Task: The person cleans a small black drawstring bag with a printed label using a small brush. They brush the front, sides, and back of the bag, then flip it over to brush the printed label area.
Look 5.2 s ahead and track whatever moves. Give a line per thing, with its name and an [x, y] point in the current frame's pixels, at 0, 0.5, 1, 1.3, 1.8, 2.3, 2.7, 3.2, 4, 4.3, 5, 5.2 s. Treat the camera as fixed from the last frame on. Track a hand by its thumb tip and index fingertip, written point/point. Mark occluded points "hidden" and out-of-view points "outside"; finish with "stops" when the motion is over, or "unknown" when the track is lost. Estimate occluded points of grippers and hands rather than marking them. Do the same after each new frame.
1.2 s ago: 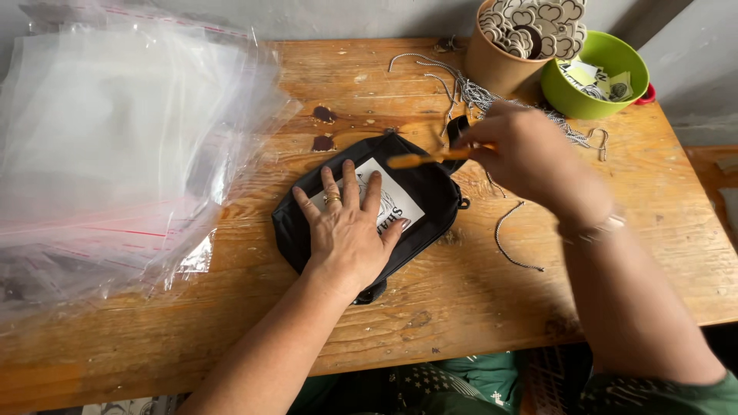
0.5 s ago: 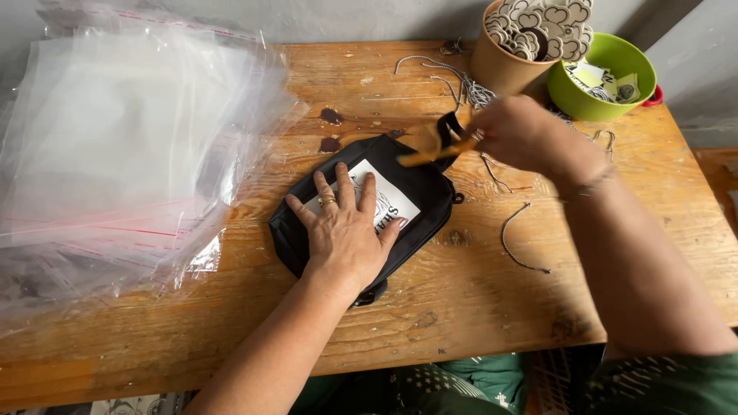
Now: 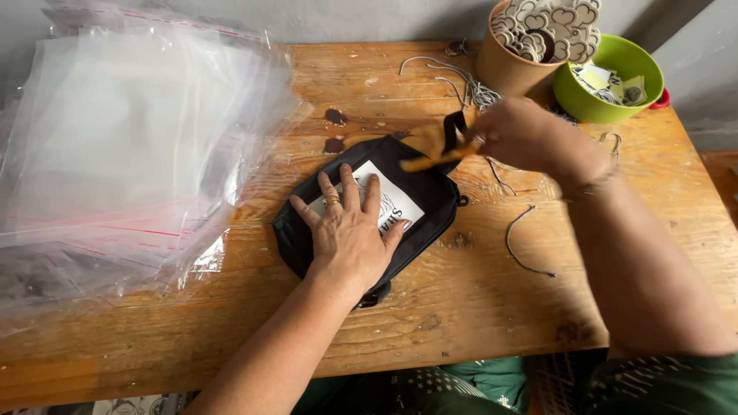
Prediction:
small black bag with white label: [366, 214] [366, 214] [367, 214] [367, 214] [368, 214] [367, 212] [366, 211] [369, 212] [360, 188] [360, 188] [379, 196] [377, 196]
orange toothbrush: [447, 156] [446, 159] [454, 118] [415, 141] [447, 125] [396, 147] [378, 158] [418, 156] [435, 147] [419, 131] [464, 153] [456, 220]
left hand: [403, 221]/[372, 176] [403, 221]/[370, 179] [405, 223]/[371, 179] [407, 226]/[347, 167] [408, 229]/[342, 155] [410, 227]/[344, 159] [408, 224]/[346, 175] [411, 223]/[348, 180] [404, 219]/[384, 186] [404, 221]/[399, 189] [402, 219]/[373, 171] [427, 244]/[370, 169]
right hand: [489, 145]/[460, 144] [472, 153]/[459, 150] [483, 123]/[475, 119] [436, 147]/[425, 148] [470, 132]/[463, 125] [420, 154]/[411, 146] [403, 162]/[388, 163] [443, 164]/[430, 160] [467, 166]/[456, 157] [445, 136]/[432, 128] [499, 164]/[479, 152] [474, 217]/[455, 209]

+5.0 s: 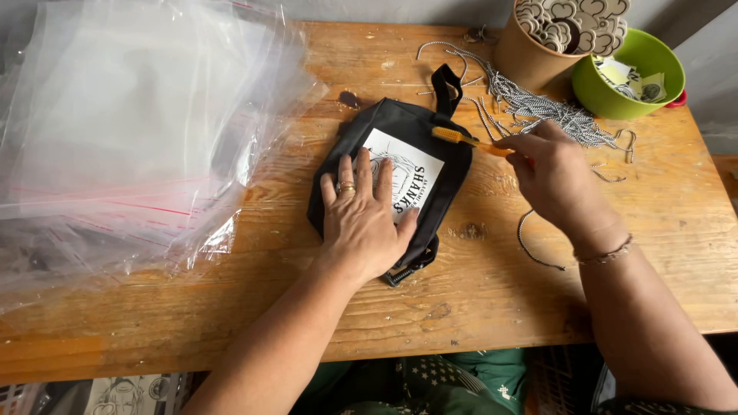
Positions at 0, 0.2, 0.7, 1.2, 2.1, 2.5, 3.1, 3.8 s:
small black bag with white label: [391, 184] [390, 184] [390, 185] [390, 181] [391, 182] [415, 189] [425, 200] [417, 194]
orange toothbrush: [480, 144] [468, 211] [459, 215] [485, 125] [441, 127] [480, 106] [426, 153] [487, 110]
left hand: [414, 208]/[386, 159] [438, 234]/[383, 156] [442, 237]/[381, 157] [442, 238]/[361, 148] [439, 237]/[358, 147] [436, 204]/[395, 167] [427, 263]/[386, 168] [354, 186]/[324, 152]
right hand: [515, 156]/[495, 143] [487, 209]/[468, 201] [485, 212]/[471, 207] [523, 136]/[502, 123] [482, 134]/[460, 126] [515, 126]/[502, 105] [465, 159]/[438, 153] [521, 131]/[510, 115]

